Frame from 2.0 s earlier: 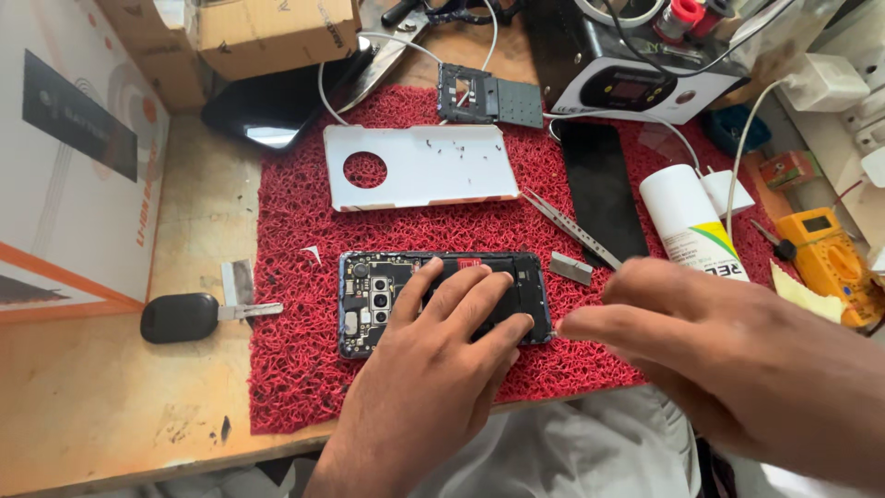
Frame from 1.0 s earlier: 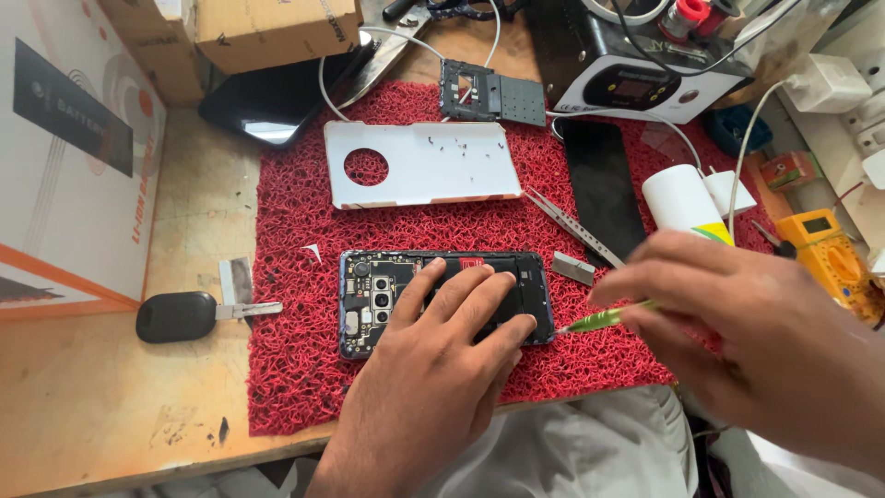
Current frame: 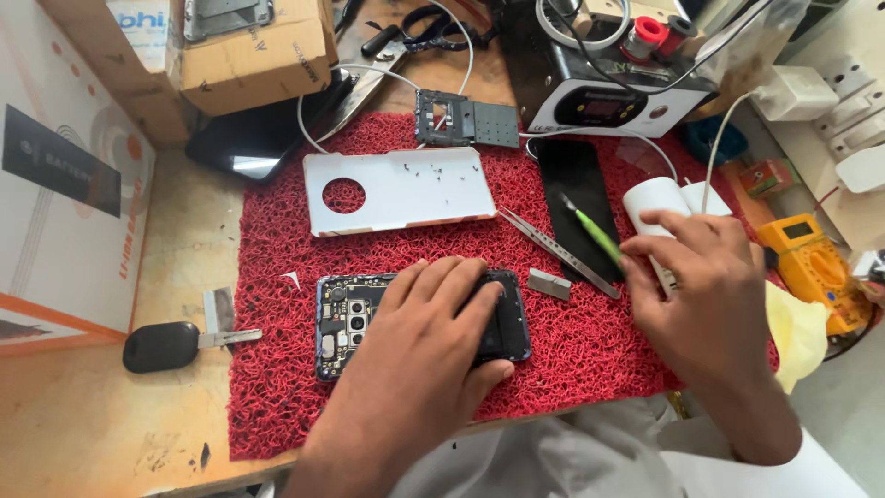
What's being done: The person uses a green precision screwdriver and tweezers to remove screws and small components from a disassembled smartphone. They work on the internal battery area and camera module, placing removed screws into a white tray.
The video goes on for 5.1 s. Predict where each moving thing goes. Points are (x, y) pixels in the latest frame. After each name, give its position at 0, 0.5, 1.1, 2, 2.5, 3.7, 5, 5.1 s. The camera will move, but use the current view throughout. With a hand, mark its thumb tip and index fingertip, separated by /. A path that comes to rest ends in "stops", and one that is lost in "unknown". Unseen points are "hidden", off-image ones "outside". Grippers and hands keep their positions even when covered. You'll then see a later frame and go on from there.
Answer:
green precision screwdriver: (597, 235) (607, 220) stops
metal tweezers: (559, 252) (609, 284) (566, 293) (535, 225) (524, 237) (585, 305) (557, 324) (557, 321)
left hand: (513, 372)/(494, 282) (507, 359)/(482, 270) (506, 353)/(481, 268) (510, 360)/(483, 269) (507, 361)/(478, 270) (508, 352)/(481, 265) (512, 364)/(480, 272) (510, 365)/(481, 272)
right hand: (633, 255)/(641, 238) (633, 308)/(631, 282) (589, 315)/(578, 283) (557, 238)/(543, 212) (557, 253)/(541, 225) (586, 323)/(593, 304) (565, 352)/(567, 327) (569, 351)/(567, 320)

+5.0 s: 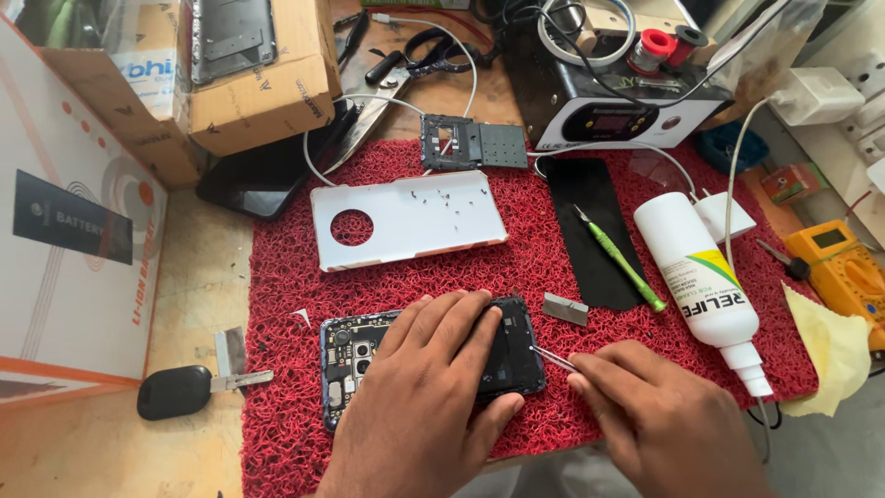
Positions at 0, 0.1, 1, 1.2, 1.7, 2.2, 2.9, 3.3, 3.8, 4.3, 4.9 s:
metal tweezers: (564, 362) (564, 361) (558, 342) (565, 335) (554, 333) (529, 248) (499, 227) (536, 292) (586, 380) (584, 408) (586, 412)
right hand: (574, 389)/(576, 363) (579, 389)/(575, 357) (578, 372)/(565, 333) (580, 360)/(574, 324) (573, 356)/(567, 328) (535, 265)/(537, 249) (505, 246)/(467, 220) (575, 306)/(560, 284) (581, 400)/(578, 371) (562, 405)/(567, 381) (558, 398)/(569, 375)

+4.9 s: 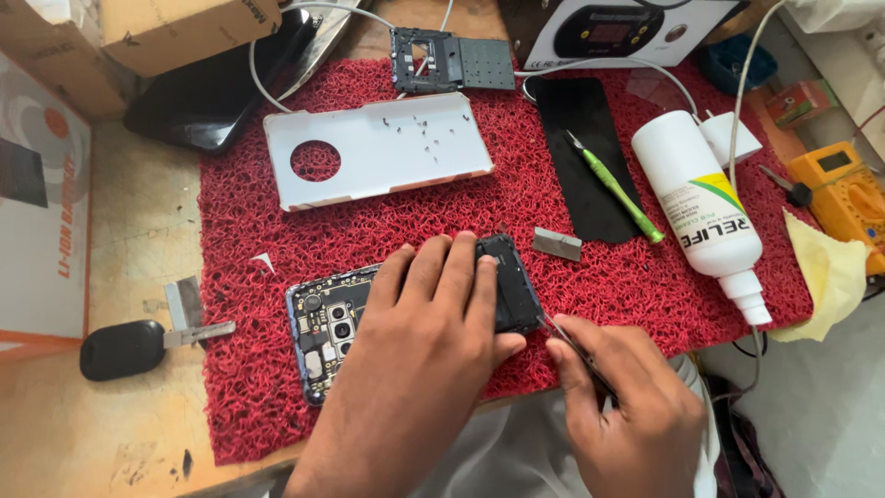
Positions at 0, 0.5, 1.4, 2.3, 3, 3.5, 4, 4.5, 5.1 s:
metal tweezers: (584, 357) (603, 387) (570, 360) (569, 351) (560, 352) (558, 351) (497, 151) (481, 123) (584, 368)
disassembled smartphone: (416, 314) (431, 339) (432, 338) (431, 333) (426, 335) (430, 333) hidden hidden (439, 338)
left hand: (520, 346)/(474, 260) (537, 388)/(492, 283) (536, 383)/(491, 283) (536, 378)/(490, 282) (533, 378)/(489, 284) (535, 377)/(489, 284) (533, 405)/(493, 291) (517, 408)/(484, 296) (524, 397)/(485, 257)
right hand: (555, 343)/(567, 318) (581, 388)/(597, 355) (588, 390)/(577, 351) (585, 371)/(586, 344) (580, 383)/(569, 343) (572, 366)/(573, 333) (468, 152)/(464, 135) (473, 137)/(439, 113) (600, 383)/(587, 348)

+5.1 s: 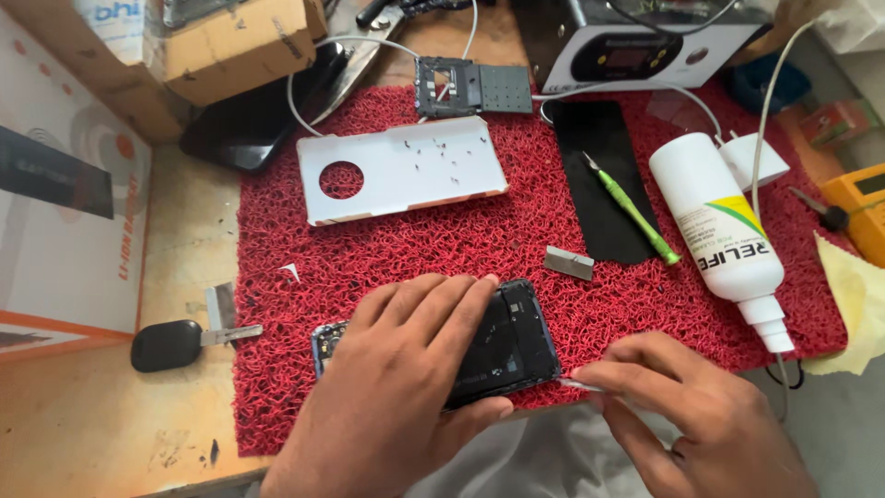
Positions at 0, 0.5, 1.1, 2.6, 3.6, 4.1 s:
metal tweezers: (584, 386) (641, 362) (627, 375) (652, 402) (557, 410) hidden
left hand: (517, 411)/(482, 274) (491, 431)/(502, 281) (490, 424)/(502, 284) (493, 420)/(493, 285) (485, 427)/(483, 293) (486, 426)/(484, 299)
right hand: (600, 401)/(587, 366) (597, 428)/(570, 395) (596, 413)/(577, 382) (597, 432)/(568, 386) (568, 425)/(575, 406) (535, 477)/(529, 463)

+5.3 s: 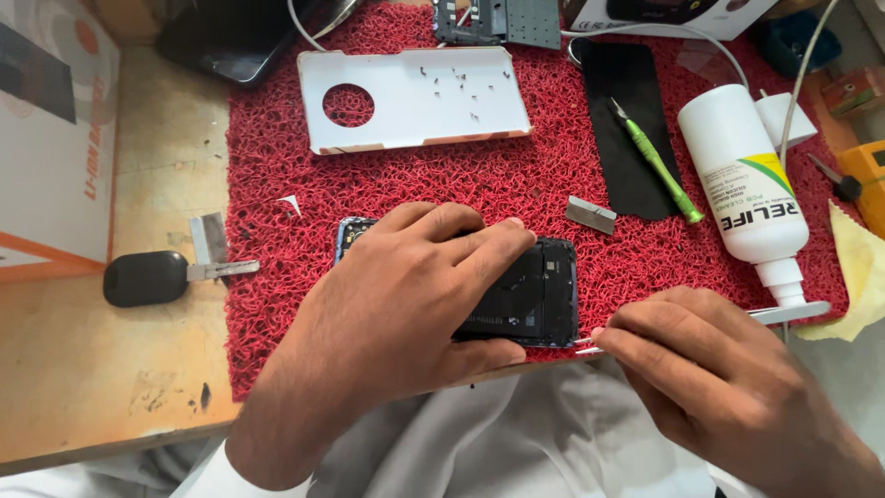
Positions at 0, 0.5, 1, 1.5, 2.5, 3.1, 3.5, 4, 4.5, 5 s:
metal tweezers: (691, 332) (694, 327) (682, 345) (685, 344) (625, 369) (620, 343) (613, 348) (616, 344) (620, 344) (613, 346)
right hand: (624, 367)/(610, 330) (633, 374)/(608, 329) (610, 368)/(594, 333) (596, 356)/(585, 333) (692, 420)/(658, 374) (714, 377)/(650, 331) (673, 357)/(644, 330) (695, 365)/(648, 321) (687, 375)/(647, 325) (637, 375)/(633, 335)

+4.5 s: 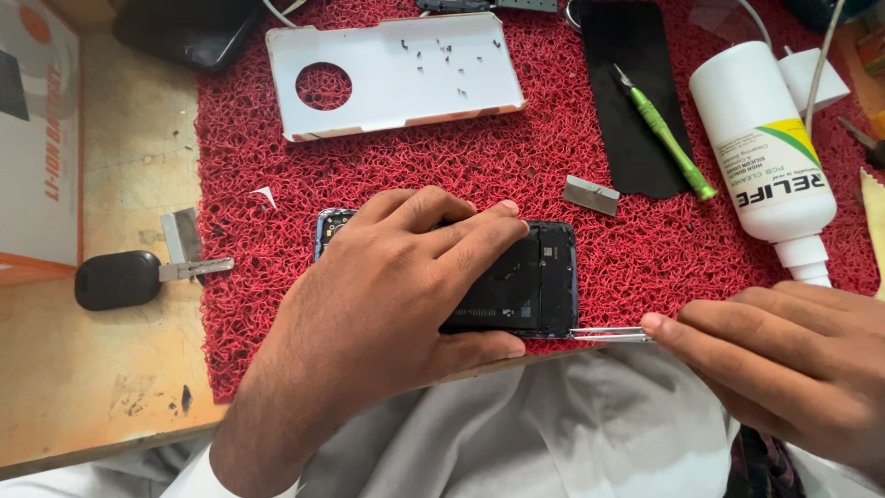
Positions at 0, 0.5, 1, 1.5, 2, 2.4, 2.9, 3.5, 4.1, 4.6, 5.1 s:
metal tweezers: (622, 333) (613, 337) (598, 346) (606, 358) (605, 347) (617, 347) (632, 368) (622, 373) (593, 376) (590, 385) (579, 446)
disassembled smartphone: (444, 274) (447, 270) (447, 270) (458, 283) (469, 296) (474, 298) (469, 303) (469, 308) (466, 302) (473, 301) (475, 318)
left hand: (520, 372)/(514, 222) (523, 366)/(515, 218) (523, 357)/(511, 221) (545, 362)/(522, 225) (538, 369)/(528, 240) (544, 366)/(530, 243) (538, 372)/(528, 247) (506, 390)/(492, 225) (498, 386)/(484, 243) (505, 388)/(484, 239) (566, 468)/(577, 434)
right hand: (693, 365)/(650, 314) (639, 366)/(634, 325) (611, 374)/(623, 352) (602, 369)/(618, 356) (614, 372)/(637, 364) (625, 364)/(640, 355) (630, 394)/(647, 367) (611, 373)/(633, 351) (583, 375)/(600, 364) (574, 391)/(588, 366) (563, 471)/(573, 448)

